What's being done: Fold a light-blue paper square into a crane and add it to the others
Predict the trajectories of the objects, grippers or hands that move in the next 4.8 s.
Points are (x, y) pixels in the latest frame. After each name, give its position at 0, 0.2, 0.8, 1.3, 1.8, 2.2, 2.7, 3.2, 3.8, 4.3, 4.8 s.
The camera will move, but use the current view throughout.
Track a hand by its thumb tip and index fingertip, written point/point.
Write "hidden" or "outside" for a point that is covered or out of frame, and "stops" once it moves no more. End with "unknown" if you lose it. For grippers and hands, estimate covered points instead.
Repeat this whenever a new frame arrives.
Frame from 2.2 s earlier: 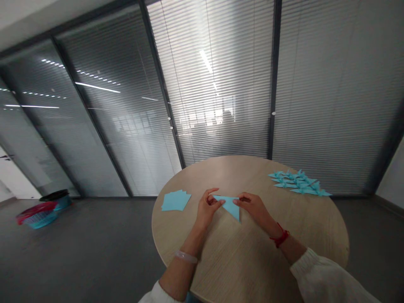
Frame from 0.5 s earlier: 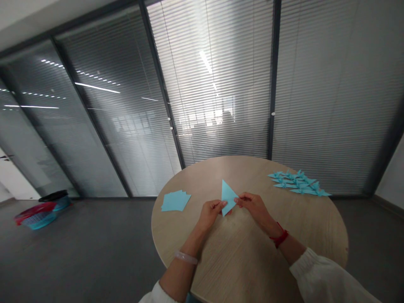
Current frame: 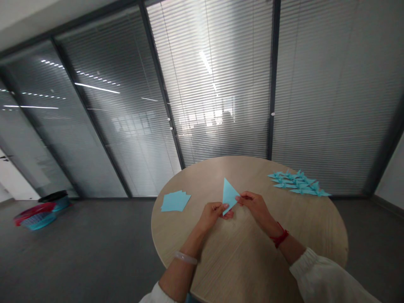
light-blue origami paper: (230, 196) (230, 194) (233, 191) (226, 202) (224, 209) (223, 213) (222, 213) (227, 210) (229, 207) (234, 213) (238, 222)
left hand: (230, 205)/(233, 213) (230, 206)/(233, 213) (230, 207)/(233, 215) (226, 201)/(226, 208) (224, 199)/(220, 208) (220, 197)/(220, 206) (216, 193)/(220, 198) (223, 197)/(224, 193) (222, 203)/(226, 197) (232, 216)/(233, 205) (234, 220)/(234, 209)
right hand: (236, 197)/(238, 202) (237, 196)/(238, 200) (238, 194)/(239, 199) (234, 201)/(236, 206) (231, 208)/(233, 210) (230, 210)/(232, 213) (230, 209)/(231, 214) (232, 205)/(234, 209) (236, 197)/(236, 200) (239, 194)/(238, 197) (234, 201)/(233, 204)

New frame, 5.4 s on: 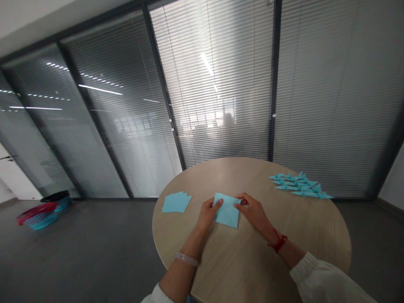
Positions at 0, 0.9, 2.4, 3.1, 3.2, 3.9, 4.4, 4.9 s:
light-blue origami paper: (227, 211) (222, 212) (225, 215) (225, 218) stops
right hand: (235, 204)/(235, 200) (233, 210)/(225, 206) (229, 212)/(230, 215) (229, 215)/(231, 219) (229, 216)/(232, 220) stops

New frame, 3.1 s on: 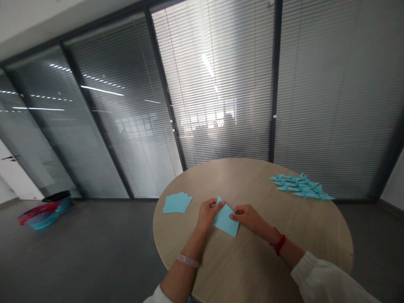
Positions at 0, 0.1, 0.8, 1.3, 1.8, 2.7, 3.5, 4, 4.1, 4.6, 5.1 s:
light-blue origami paper: (226, 219) (226, 220) (225, 221) (225, 222) (226, 222) (227, 221) (228, 221) (227, 217) (227, 216) (224, 203) (227, 209)
left hand: (226, 202)/(224, 207) (226, 201)/(224, 206) (224, 200)/(223, 205) (221, 199)/(222, 205) (227, 205)/(222, 212) (229, 209)/(222, 213) (231, 213)/(226, 215) (230, 210)/(226, 211) (229, 209)/(225, 210) (226, 197)/(222, 200) (229, 199)/(225, 199)
right hand: (230, 216)/(232, 220) (230, 217)/(233, 221) (230, 218)/(234, 223) (229, 220)/(234, 224) (230, 219)/(234, 223) (230, 218)/(234, 221) (232, 212)/(232, 216) (233, 211)/(234, 215) (233, 210)/(234, 214) (231, 201)/(231, 204) (232, 205)/(235, 211)

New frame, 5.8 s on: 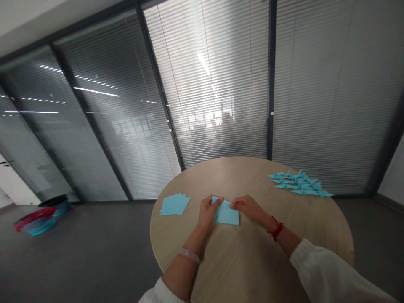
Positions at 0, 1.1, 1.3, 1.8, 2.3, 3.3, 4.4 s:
light-blue origami paper: (226, 213) (229, 208) (230, 208) (229, 216) (221, 201) (226, 201) (228, 202)
left hand: (224, 198)/(222, 204) (217, 193)/(221, 200) (217, 193)/(221, 202) (227, 206)/(227, 214) (220, 198)/(222, 202) (228, 206)/(225, 205) (229, 206)/(225, 208)
right hand: (229, 205)/(232, 212) (234, 198)/(234, 204) (235, 197)/(235, 204) (232, 201)/(228, 197) (227, 212)/(225, 212) (230, 204)/(233, 198) (229, 205)/(231, 192)

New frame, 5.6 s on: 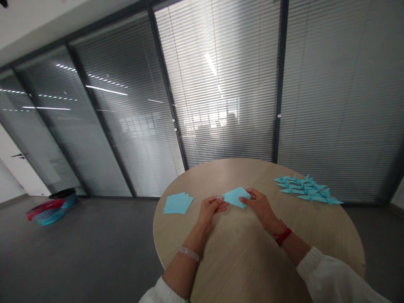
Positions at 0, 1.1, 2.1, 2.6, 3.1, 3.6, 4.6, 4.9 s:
light-blue origami paper: (236, 198) (234, 199) (232, 205) (232, 207) (232, 208) (233, 204) (233, 197) (233, 196)
left hand: (224, 198)/(225, 199) (227, 200)/(228, 204) (227, 197)/(229, 205) (224, 195)/(223, 206) (221, 193)/(226, 199) (230, 198)/(229, 208) (234, 203)/(233, 212) (234, 204)/(233, 213)
right hand: (239, 198)/(241, 192) (237, 201)/(239, 196) (234, 209)/(236, 204) (234, 212)/(235, 207) (234, 213)/(234, 210) (234, 208)/(236, 203) (236, 203)/(237, 200) (236, 202)/(237, 199)

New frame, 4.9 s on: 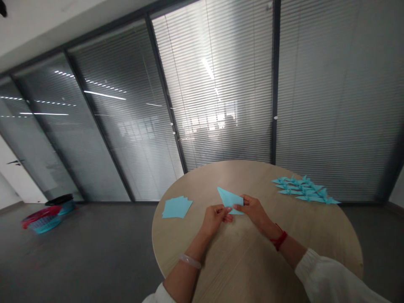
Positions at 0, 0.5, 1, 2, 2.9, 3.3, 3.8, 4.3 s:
light-blue origami paper: (231, 200) (232, 199) (229, 200) (233, 209) (231, 210) (229, 211) (225, 213) (225, 213)
left hand: (232, 208)/(231, 216) (232, 207)/(230, 219) (232, 212)/(221, 192) (226, 207)/(229, 204) (224, 201)/(224, 206) (222, 199)/(223, 203) (219, 198)/(219, 206) (216, 197)/(220, 203)
right hand: (233, 206)/(235, 203) (234, 204)/(235, 201) (238, 200)/(234, 205) (232, 205)/(235, 201) (236, 202)/(233, 198) (235, 203)/(231, 197) (235, 208)/(227, 205) (235, 209)/(226, 207)

